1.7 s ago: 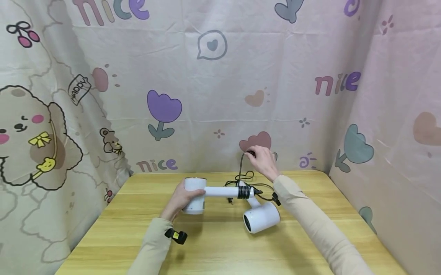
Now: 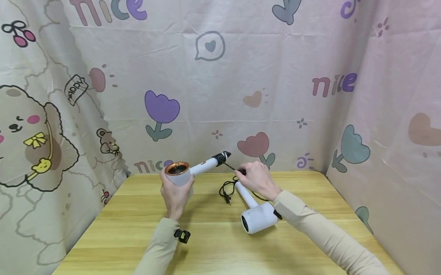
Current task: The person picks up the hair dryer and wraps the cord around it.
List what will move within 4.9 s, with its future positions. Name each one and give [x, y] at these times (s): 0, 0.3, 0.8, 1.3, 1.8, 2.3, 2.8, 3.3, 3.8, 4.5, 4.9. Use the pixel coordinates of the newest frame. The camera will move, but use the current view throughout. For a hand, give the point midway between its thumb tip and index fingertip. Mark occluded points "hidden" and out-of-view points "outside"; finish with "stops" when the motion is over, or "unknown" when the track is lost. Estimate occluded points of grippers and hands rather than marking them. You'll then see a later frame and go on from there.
white hair dryer with black cord: [195, 171] [196, 170] [199, 171] [206, 177] [208, 189] [207, 197] [197, 197] [187, 202] [176, 206] stops
left hand: [176, 173] [175, 172] [180, 173] [186, 177] [191, 186] [189, 191] [179, 190] [169, 196] [158, 200] stops
right hand: [233, 173] [231, 179] [229, 180] [235, 182] [234, 182] [225, 187] [216, 185] [203, 194] [192, 198] [187, 200] [189, 201]

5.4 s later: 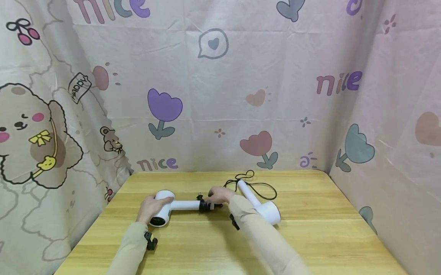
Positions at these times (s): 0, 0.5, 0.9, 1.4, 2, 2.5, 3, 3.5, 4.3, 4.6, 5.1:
white hair dryer with black cord: [259, 206] [259, 206] [259, 206] [262, 207] [276, 207] [278, 207] [279, 205] [281, 188] [275, 175] [277, 167] [273, 163]
left hand: [158, 199] [158, 199] [164, 186] [187, 191] [207, 193] [219, 194] [221, 195] [226, 175] [237, 169] [235, 170] [232, 171]
right hand: [201, 202] [231, 198] [246, 204] [252, 220] [274, 205] [288, 199] [294, 200] [289, 186] [286, 172] [286, 165] [283, 156]

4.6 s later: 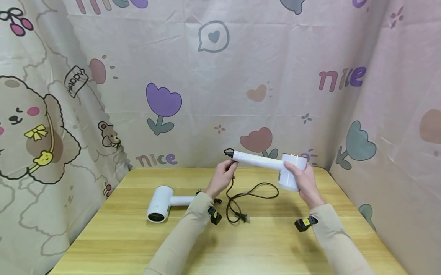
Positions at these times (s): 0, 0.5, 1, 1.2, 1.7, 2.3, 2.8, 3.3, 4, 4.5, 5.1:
left hand: [235, 167] [232, 168] [233, 171] [235, 173] [234, 178] [234, 175] [232, 172] [229, 162] [232, 170] [237, 175] [235, 171]
right hand: [287, 162] [283, 154] [284, 158] [287, 164] [287, 169] [287, 158] [288, 159] [289, 161] [292, 165] [295, 158] [297, 156]

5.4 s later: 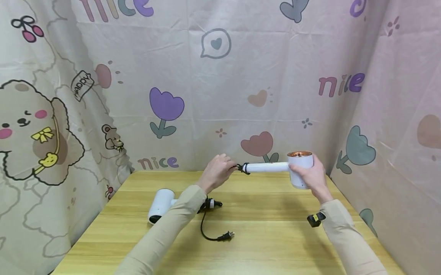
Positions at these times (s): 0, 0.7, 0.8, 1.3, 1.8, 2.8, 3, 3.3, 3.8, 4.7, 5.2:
white hair dryer with black cord: [285, 167] [281, 176] [281, 177] [283, 173] [287, 160] [281, 166] [280, 168] [278, 174] [280, 180] [282, 181] [284, 164]
left hand: [233, 170] [230, 166] [230, 167] [229, 173] [234, 177] [231, 176] [228, 170] [227, 164] [230, 167] [231, 178] [234, 179]
right hand: [294, 160] [290, 167] [291, 168] [294, 165] [299, 157] [294, 159] [292, 160] [288, 164] [289, 170] [290, 172] [297, 161]

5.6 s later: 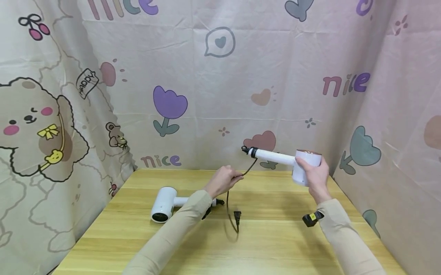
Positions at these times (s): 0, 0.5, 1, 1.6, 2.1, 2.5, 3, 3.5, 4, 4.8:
white hair dryer with black cord: [290, 161] [284, 167] [281, 173] [279, 179] [278, 181] [283, 173] [285, 160] [287, 162] [284, 165] [279, 178]
left hand: [239, 179] [235, 170] [229, 165] [227, 163] [226, 165] [227, 173] [235, 180] [240, 182] [233, 172] [230, 171]
right hand: [301, 156] [294, 159] [291, 163] [287, 170] [287, 172] [293, 166] [298, 158] [299, 158] [295, 158] [287, 168]

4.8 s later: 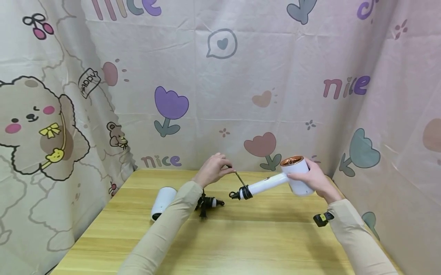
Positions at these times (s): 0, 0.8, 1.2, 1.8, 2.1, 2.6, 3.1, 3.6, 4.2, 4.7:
white hair dryer with black cord: [280, 180] [285, 178] [290, 169] [289, 163] [289, 167] [284, 168] [277, 172] [274, 180] [278, 184] [279, 182]
left hand: [230, 172] [229, 175] [230, 177] [242, 193] [241, 193] [233, 184] [228, 174] [227, 173] [217, 168] [219, 166]
right hand: [288, 169] [293, 170] [302, 163] [302, 160] [301, 161] [295, 161] [285, 162] [280, 168] [284, 170] [286, 169]

